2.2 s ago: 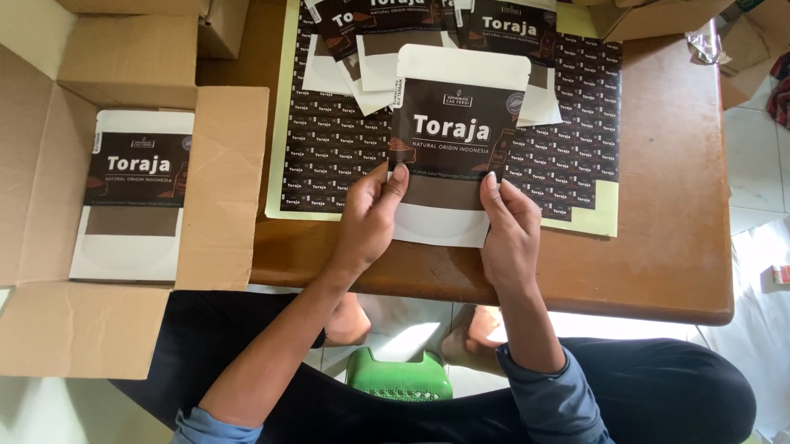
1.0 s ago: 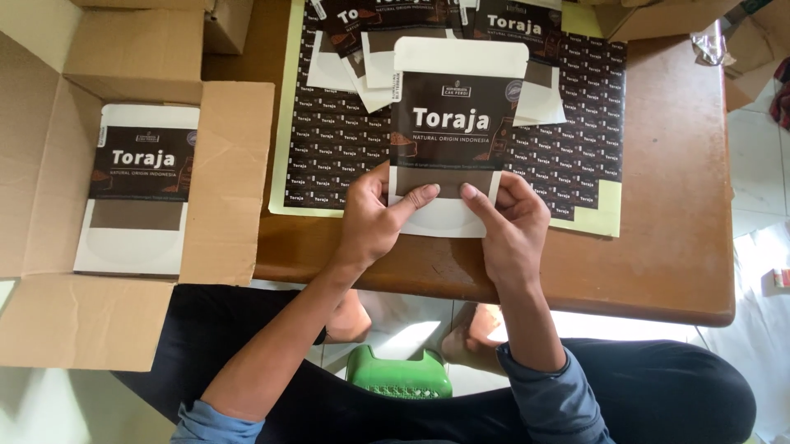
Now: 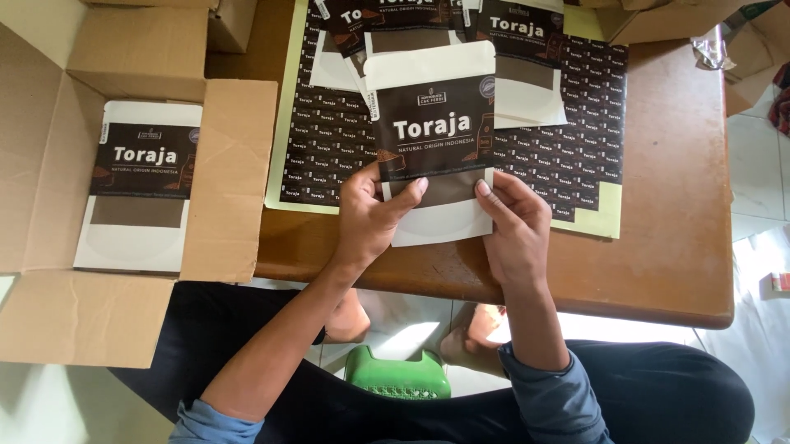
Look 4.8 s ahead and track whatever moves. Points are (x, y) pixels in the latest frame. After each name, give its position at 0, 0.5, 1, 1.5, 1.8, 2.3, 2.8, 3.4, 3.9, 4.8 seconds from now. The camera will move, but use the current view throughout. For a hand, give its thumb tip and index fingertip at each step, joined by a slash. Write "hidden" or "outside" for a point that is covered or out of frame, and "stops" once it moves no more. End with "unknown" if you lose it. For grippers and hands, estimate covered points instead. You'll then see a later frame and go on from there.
white Toraja coffee pouch with dark label: (436, 146) (457, 156) (460, 157) (465, 151) (472, 142) (471, 141) (461, 138) (459, 128) (465, 147) (459, 157)
left hand: (428, 183)/(419, 177) (443, 200)/(425, 161) (430, 190)/(419, 161) (438, 205)/(425, 154) (428, 202)/(432, 170) (427, 206)/(426, 169) (429, 221)/(426, 155) (437, 213)/(417, 129) (449, 209)/(447, 192) (442, 176)/(437, 184)
right hand: (482, 187)/(480, 173) (459, 197)/(471, 172) (498, 188)/(518, 154) (461, 204)/(486, 161) (490, 192)/(512, 152) (478, 205)/(505, 147) (479, 216)/(515, 135) (488, 213)/(524, 131) (468, 199)/(478, 181) (493, 181)/(487, 169)

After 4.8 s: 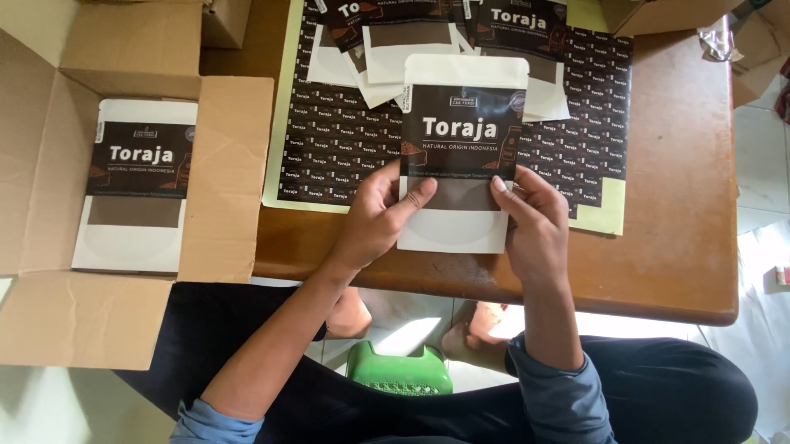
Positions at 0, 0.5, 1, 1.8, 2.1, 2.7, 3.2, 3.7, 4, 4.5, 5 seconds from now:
white Toraja coffee pouch with dark label: (459, 154) (463, 181) (458, 191) (454, 216) (450, 232) (447, 252) (443, 253) (443, 253) (442, 252) (443, 246) (443, 239)
left hand: (441, 174)/(437, 183) (453, 197)/(434, 185) (451, 211)/(442, 183) (453, 193)/(441, 178) (445, 179)/(434, 186) (452, 194)/(449, 192) (446, 209)/(426, 175) (443, 204)/(417, 176) (444, 203)/(414, 173) (440, 196)/(412, 166) (428, 180)/(397, 159)
right hand: (494, 179)/(488, 166) (465, 191)/(487, 166) (472, 186)/(483, 162) (476, 194)/(482, 184) (464, 199)/(474, 191) (449, 206)/(464, 174) (450, 205)/(469, 163) (453, 203)/(473, 167) (456, 199)/(478, 161) (464, 192)/(485, 159) (474, 184)/(493, 153)

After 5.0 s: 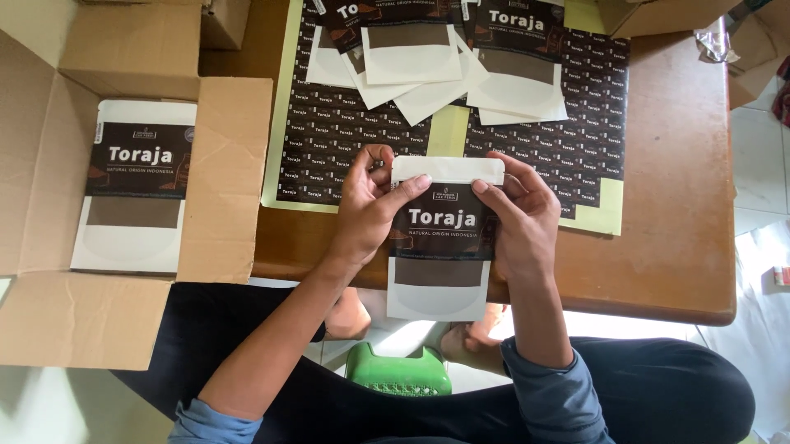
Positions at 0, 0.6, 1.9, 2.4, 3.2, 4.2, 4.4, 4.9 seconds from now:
white Toraja coffee pouch with dark label: (442, 239) (447, 239) (442, 237) (442, 237) (443, 242) (452, 237) (443, 227) (452, 211)
left hand: (426, 180)/(395, 160) (427, 178)/(397, 157) (403, 161)/(395, 212) (399, 171)/(414, 208) (411, 168)/(391, 223) (431, 181)/(403, 231) (406, 163)/(394, 218) (424, 174)/(423, 184)
right hand: (472, 184)/(491, 154) (481, 183)/(501, 153) (491, 182)/(481, 202) (491, 182)/(479, 208) (482, 183)/(481, 200) (521, 173)/(491, 204) (482, 183)/(484, 211) (472, 191)/(482, 202)

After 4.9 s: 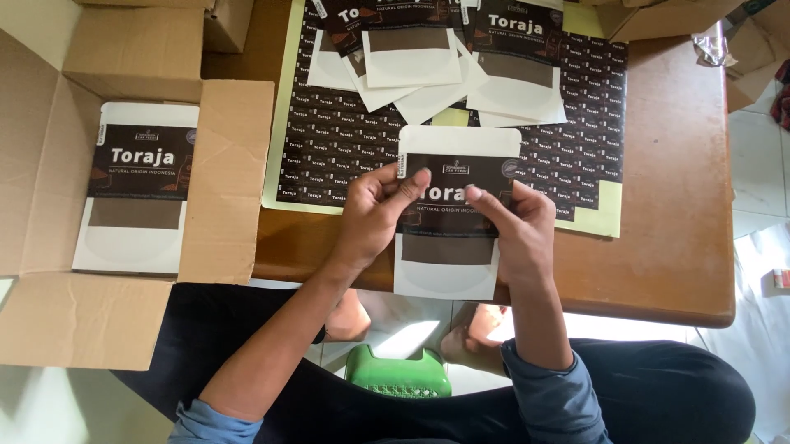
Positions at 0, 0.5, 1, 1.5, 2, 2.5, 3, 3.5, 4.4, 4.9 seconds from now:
white Toraja coffee pouch with dark label: (452, 213) (456, 204) (457, 187) (452, 173) (445, 157) (448, 151) (464, 146) (456, 140) (468, 128) (468, 121)
left hand: (423, 177)/(423, 187) (441, 179)/(429, 208) (454, 188)/(434, 210) (447, 199)/(438, 207) (447, 184)/(433, 211) (437, 174)/(433, 192) (443, 191)/(432, 208) (450, 199)/(439, 195) (453, 187)/(437, 196) (409, 175)/(418, 193)
right hand: (471, 194)/(481, 205) (479, 173)/(481, 190) (468, 181)/(474, 192) (455, 195)/(465, 204) (458, 193)/(463, 202) (488, 180)/(472, 190) (462, 189)/(465, 200) (493, 181)/(480, 201) (457, 188)/(467, 188) (499, 183)/(480, 187)

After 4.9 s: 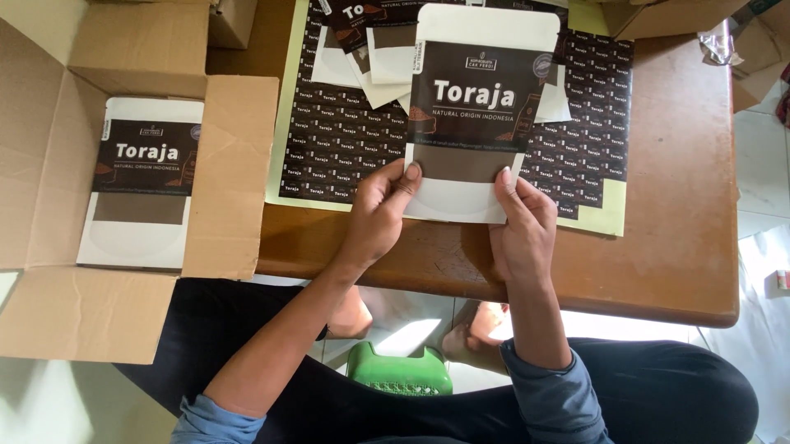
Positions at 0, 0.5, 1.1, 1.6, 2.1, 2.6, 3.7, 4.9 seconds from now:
white Toraja coffee pouch with dark label: (473, 116) (460, 118) (460, 108) (470, 106) (416, 109) (429, 107) (447, 129) (457, 157)
left hand: (413, 170)/(422, 189) (426, 170)/(428, 191) (433, 176)/(427, 180) (438, 182)/(430, 152) (431, 173)/(428, 183) (447, 190)/(442, 180) (401, 170)/(412, 182) (419, 173)/(423, 185)
right hand: (504, 179)/(485, 183) (468, 183)/(473, 183) (464, 193)/(478, 177) (502, 195)/(490, 185) (430, 214)/(436, 211) (471, 188)/(480, 182) (502, 178)/(483, 175) (492, 180)/(489, 169)

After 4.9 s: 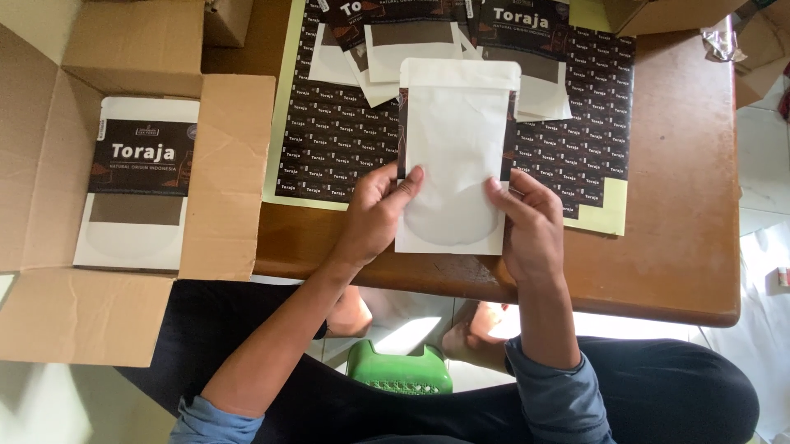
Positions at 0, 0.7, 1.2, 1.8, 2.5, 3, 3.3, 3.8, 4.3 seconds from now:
white Toraja coffee pouch with dark label: (454, 157) (450, 191) (449, 202) (444, 229) (444, 235) (443, 238) (442, 244) (438, 242) (484, 186)
left hand: (416, 173)/(421, 186) (455, 198)/(429, 186) (431, 182)/(413, 208) (432, 178)/(411, 211) (421, 170)/(404, 211) (407, 161)/(396, 211) (411, 170)/(404, 217) (419, 179)/(407, 214) (444, 189)/(418, 147)
right hand: (490, 180)/(487, 168) (477, 184)/(476, 180) (471, 184)/(474, 187) (463, 184)/(473, 196) (495, 182)/(488, 199) (498, 176)/(488, 198) (492, 177)/(481, 203) (483, 182)/(471, 203) (480, 217)/(497, 185)

